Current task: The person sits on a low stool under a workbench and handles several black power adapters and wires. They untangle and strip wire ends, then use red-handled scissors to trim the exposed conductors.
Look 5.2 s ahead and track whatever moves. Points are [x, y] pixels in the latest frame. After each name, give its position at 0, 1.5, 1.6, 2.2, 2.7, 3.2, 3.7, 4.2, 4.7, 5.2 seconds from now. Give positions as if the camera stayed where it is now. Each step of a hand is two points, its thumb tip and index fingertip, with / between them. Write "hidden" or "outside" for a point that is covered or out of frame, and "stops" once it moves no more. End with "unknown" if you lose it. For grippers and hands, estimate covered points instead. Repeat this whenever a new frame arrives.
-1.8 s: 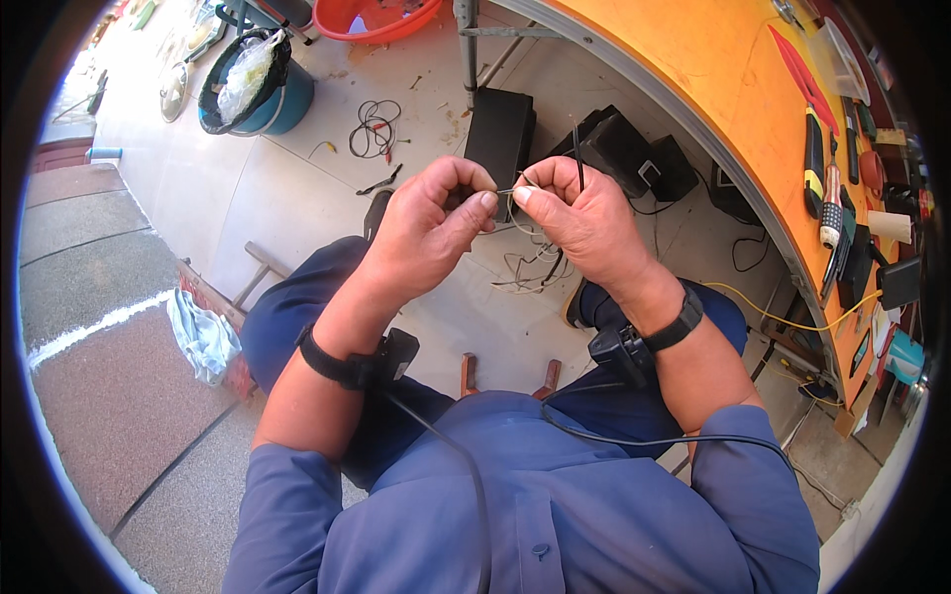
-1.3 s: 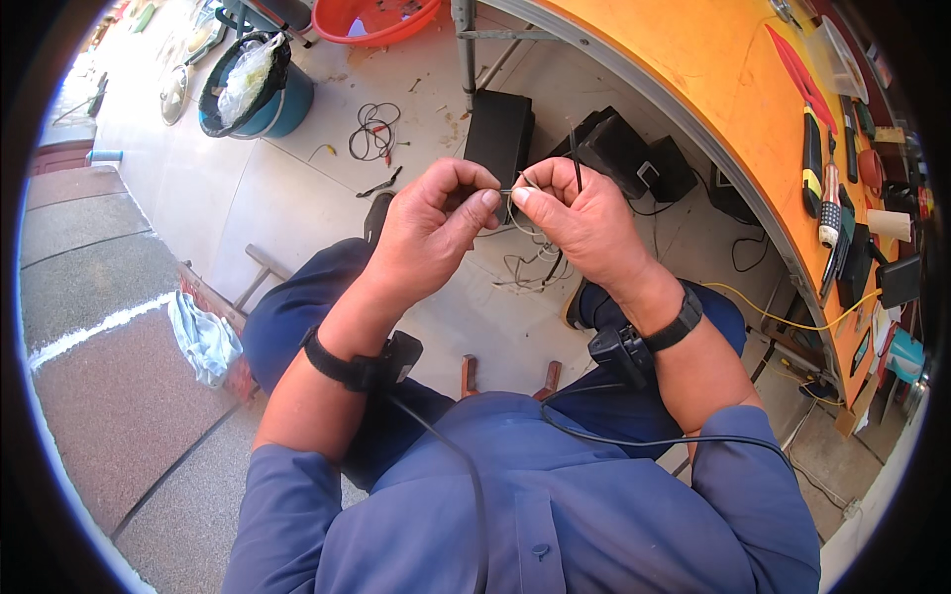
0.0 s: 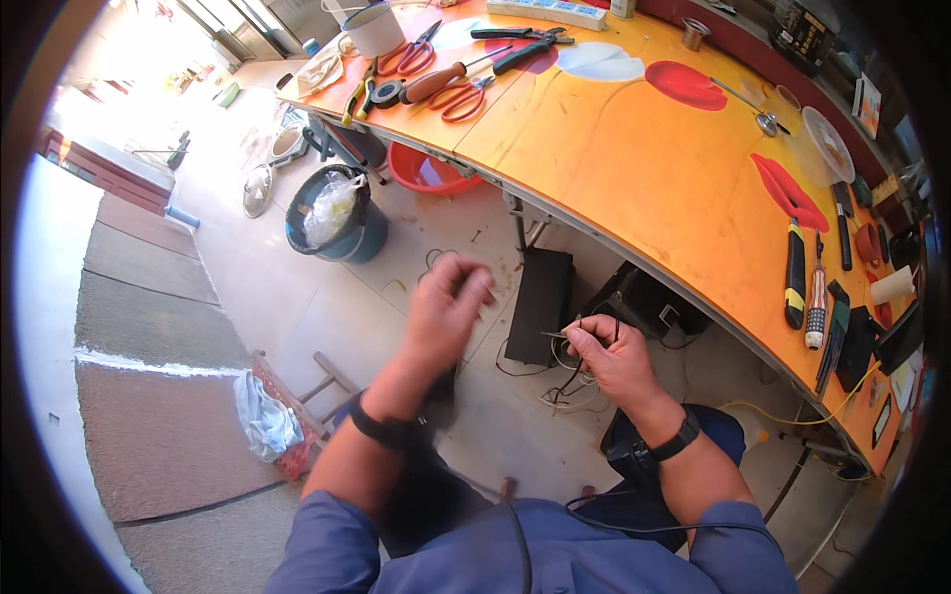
bundle of black and grey wires: [572, 368] [561, 322] [561, 323] [565, 343] [554, 354] [538, 373] [537, 378] [537, 376] [548, 373] [560, 359]
red-handled long-blade scissors: [412, 52] [421, 41] [418, 34] [463, 301] [507, 370] [468, 328] [475, 332] [469, 329] [483, 331] [485, 334]
left hand: [485, 273]/[485, 271] [400, 58]/[386, 48] [397, 53]/[380, 42] [480, 331]/[470, 322] [517, 407]/[518, 377] [518, 356]/[497, 328] [519, 348]/[500, 331] [511, 345]/[495, 325] [524, 356]/[508, 332] [524, 362]/[509, 338]
right hand: [572, 331]/[566, 334] [540, 298]/[536, 302] [540, 297]/[535, 301] [559, 305]/[553, 305] [558, 317]/[549, 314] [538, 346]/[527, 338] [529, 360]/[526, 354] [537, 342]/[523, 353] [545, 335]/[542, 343] [578, 304]/[573, 315]

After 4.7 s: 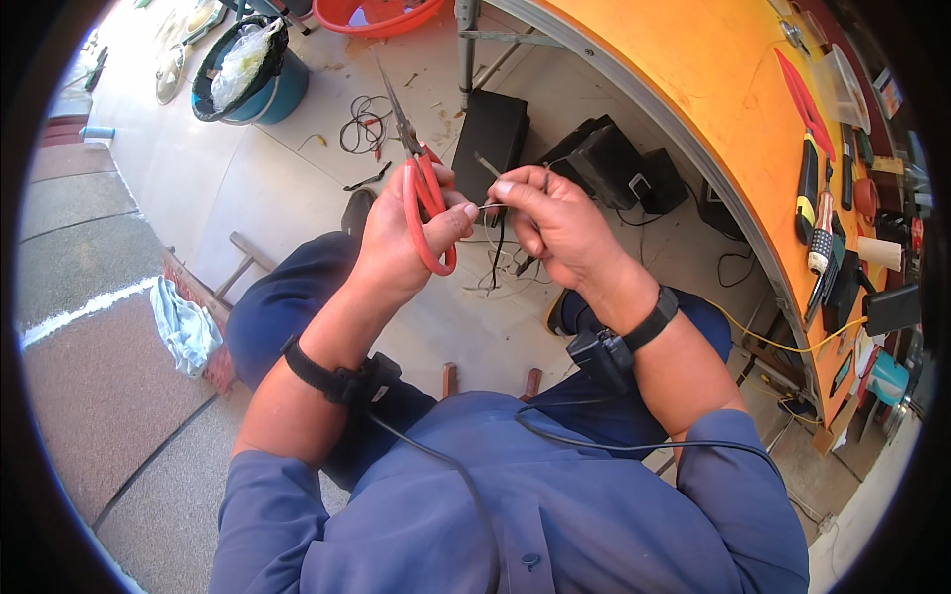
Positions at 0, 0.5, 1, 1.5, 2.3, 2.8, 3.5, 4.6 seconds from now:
bundle of black and grey wires: [505, 235] [521, 217] [525, 209] [531, 216] [507, 232] [499, 239] [500, 240] [506, 235]
red-handled long-blade scissors: [418, 169] [419, 173] [420, 176] [413, 172] [401, 164] [398, 163] [405, 163] [391, 157]
left hand: [473, 210]/[451, 178] [473, 218]/[452, 185] [475, 224]/[454, 193] [465, 214]/[447, 183] [458, 195]/[434, 171] [463, 192]/[433, 163] [465, 191]/[445, 170] [451, 185]/[432, 156]
right hand: [502, 183]/[497, 194] [548, 148]/[539, 162] [572, 139]/[559, 148] [565, 141]/[550, 154] [505, 186]/[482, 206] [487, 201]/[477, 209] [497, 195]/[468, 182] [495, 191]/[492, 221]

